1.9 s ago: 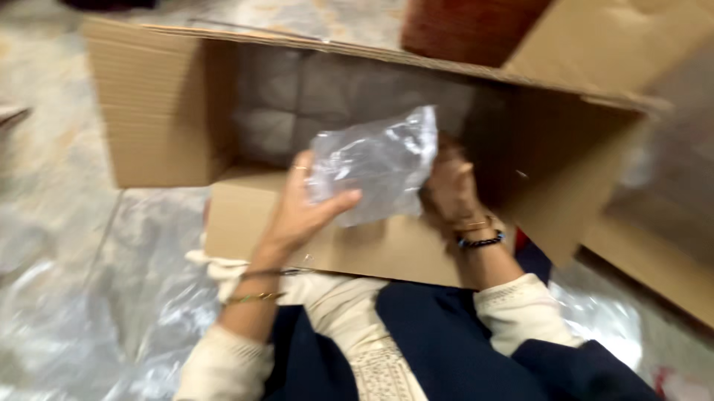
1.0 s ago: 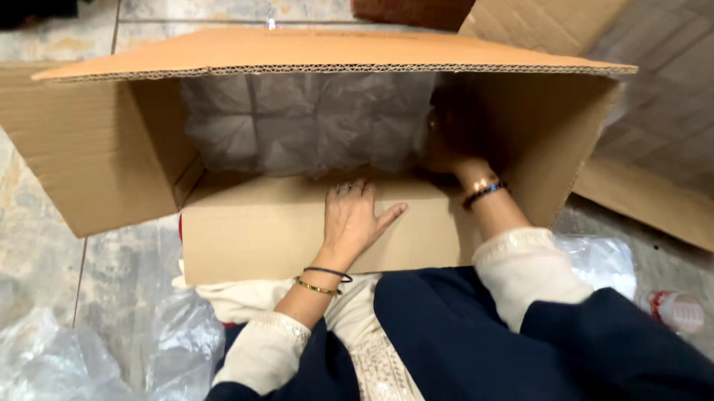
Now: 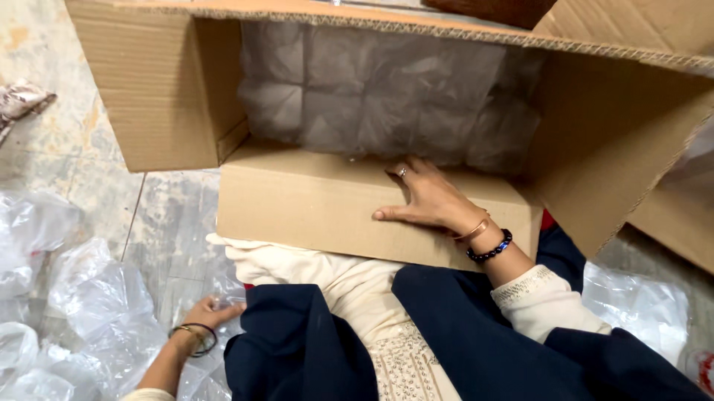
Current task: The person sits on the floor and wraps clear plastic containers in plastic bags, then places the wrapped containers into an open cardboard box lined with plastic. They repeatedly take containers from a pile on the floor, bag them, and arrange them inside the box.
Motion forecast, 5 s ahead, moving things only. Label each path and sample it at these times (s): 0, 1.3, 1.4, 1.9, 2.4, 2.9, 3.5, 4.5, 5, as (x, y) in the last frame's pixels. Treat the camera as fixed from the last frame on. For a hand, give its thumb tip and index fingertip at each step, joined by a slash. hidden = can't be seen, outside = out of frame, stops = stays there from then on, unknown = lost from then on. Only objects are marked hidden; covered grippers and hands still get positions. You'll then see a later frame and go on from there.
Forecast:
bagged clear plastic container: (226, 299) (371, 177) (369, 178) (369, 177) (373, 176) (374, 175) (380, 171) (378, 179) (377, 179)
left hand: (249, 307)/(233, 304) (372, 172)/(381, 153) (371, 169)/(379, 150) (368, 167)/(377, 150) (369, 166)/(381, 148) (369, 159)/(383, 146) (374, 151)/(393, 149) (376, 173)/(369, 124) (370, 175)/(371, 127)
right hand: (378, 219)/(391, 170) (386, 176)/(399, 124) (383, 177)/(393, 127) (379, 179)/(388, 124) (378, 175)/(394, 132) (383, 175)/(401, 130) (385, 161)/(412, 128) (393, 183)/(403, 133) (392, 185)/(403, 134)

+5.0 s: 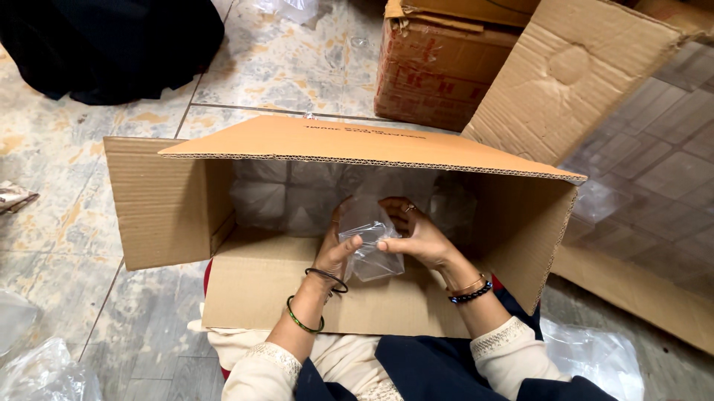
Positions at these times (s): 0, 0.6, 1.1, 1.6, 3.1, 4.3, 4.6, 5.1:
bagged clear plastic container: (369, 242) (365, 241) (362, 239) (364, 233) (368, 240) (360, 240) (409, 230) (451, 182)
left hand: (360, 240)/(354, 199) (358, 234)/(361, 210) (345, 216)/(370, 215) (332, 208)/(366, 203) (350, 215)/(363, 211) (356, 227)/(348, 201) (366, 278)/(338, 209) (370, 283)/(344, 251)
right hand: (381, 247)/(383, 203) (374, 241)/(379, 205) (376, 252)/(381, 212) (378, 246)/(378, 203) (382, 250)/(380, 216) (364, 243)/(367, 209) (407, 233)/(433, 195) (421, 164)/(486, 159)

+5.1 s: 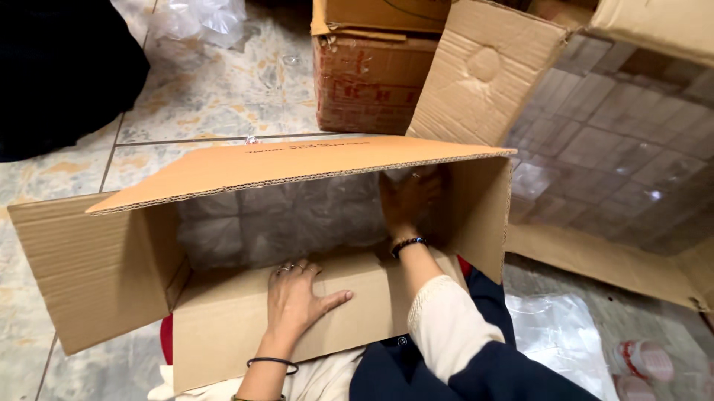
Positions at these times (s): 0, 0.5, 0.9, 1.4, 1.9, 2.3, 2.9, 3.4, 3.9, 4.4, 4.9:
bagged clear plastic container: hidden hidden hidden hidden outside outside (311, 240) (233, 236) (216, 252) stops
bagged clear plastic container: hidden hidden hidden hidden outside outside outside outside outside (311, 241) (224, 199)
left hand: (348, 296)/(317, 271) (357, 287)/(324, 265) (353, 277)/(322, 257) (359, 263)/(338, 249) outside outside (313, 244)/(278, 219) outside outside (259, 224)/(271, 218) (293, 276)/(267, 270)
right hand: (375, 172)/(433, 157) (374, 185)/(403, 148) (363, 184)/(385, 141) (355, 201)/(374, 156) (345, 234)/(360, 232) (342, 233)/(357, 231) (336, 238)/(317, 215) (248, 235)/(282, 228) (291, 246)/(299, 224) (304, 250)/(302, 237) (205, 188)/(251, 195)

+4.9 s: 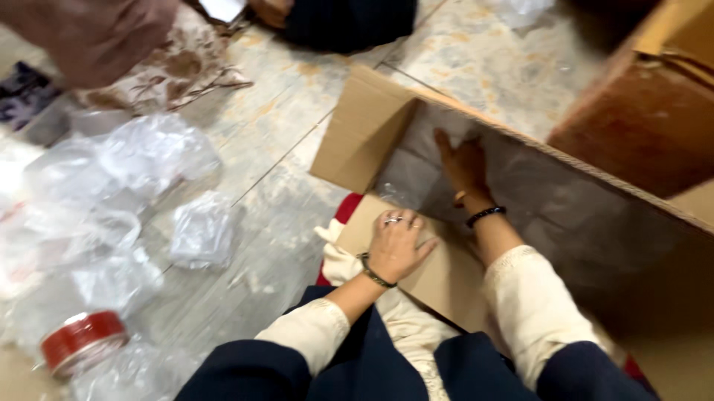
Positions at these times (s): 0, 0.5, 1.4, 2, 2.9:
bagged clear plastic container: (444, 145) (442, 139) (439, 131) (439, 131) hidden
bagged clear plastic container: (128, 376) (128, 376) (307, 260) (459, 208) (478, 197)
bagged clear plastic container: (115, 281) (115, 281) (115, 281) (115, 281) (169, 280)
left hand: (437, 241)/(421, 221) (287, 260)/(273, 259) (302, 276)/(295, 227) (342, 242)/(326, 225) (203, 271)/(155, 247)
right hand: (427, 129)/(449, 158) (439, 225)/(463, 227) (441, 222)/(447, 220) (470, 212)/(482, 201) (482, 211)/(495, 230)

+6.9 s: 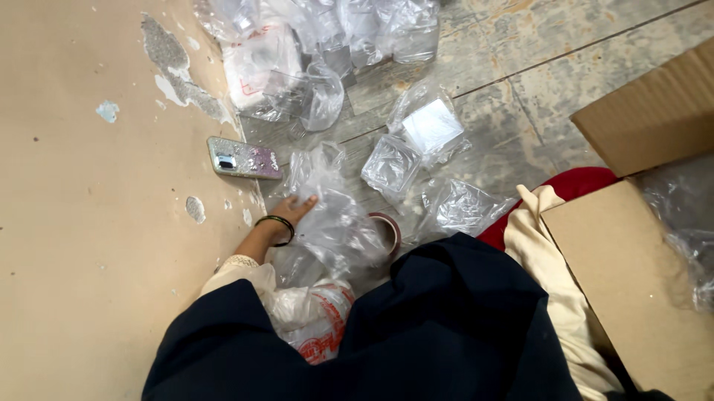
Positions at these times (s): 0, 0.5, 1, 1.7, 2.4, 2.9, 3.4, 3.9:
bagged clear plastic container: (296, 267) (296, 273) (254, 233) outside outside hidden hidden hidden
bagged clear plastic container: (332, 221) (349, 214) (349, 214) (349, 214) (349, 214) (349, 214) (349, 218) (365, 178)
left hand: (316, 198)/(293, 199) (310, 261)/(286, 243) (267, 230)/(252, 195) outside (668, 321)/(661, 261) (304, 127)/(282, 113) (374, 211)/(332, 163) (361, 168)/(341, 119)

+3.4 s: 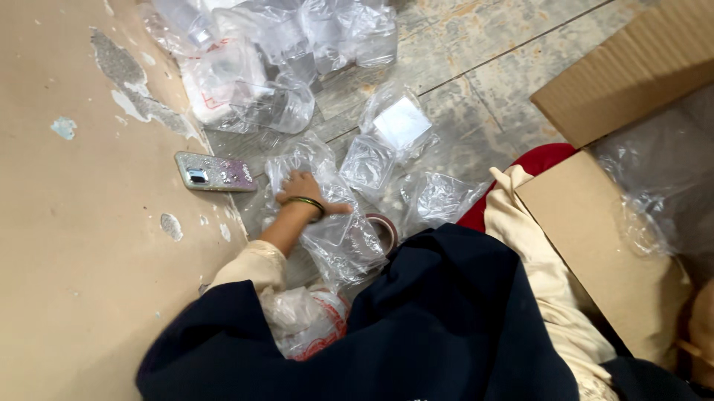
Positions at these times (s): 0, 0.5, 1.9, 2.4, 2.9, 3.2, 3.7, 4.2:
bagged clear plastic container: (329, 223) (342, 178) outside hidden hidden hidden hidden hidden
bagged clear plastic container: (400, 123) (400, 123) (400, 123) (399, 95) (706, 243) outside (697, 259) (712, 268)
left hand: (351, 215)/(302, 173) (334, 173)/(307, 127) (490, 123)/(469, 75) (417, 109)/(378, 88) (651, 244)/(694, 225) (697, 274)/outside (673, 270)/(687, 227) (677, 288)/(702, 243)
right hand: (705, 265)/(705, 269) (711, 257)/outside (687, 269)/outside outside (660, 312)/outside (702, 291)/outside (674, 293)/outside (703, 292)/outside

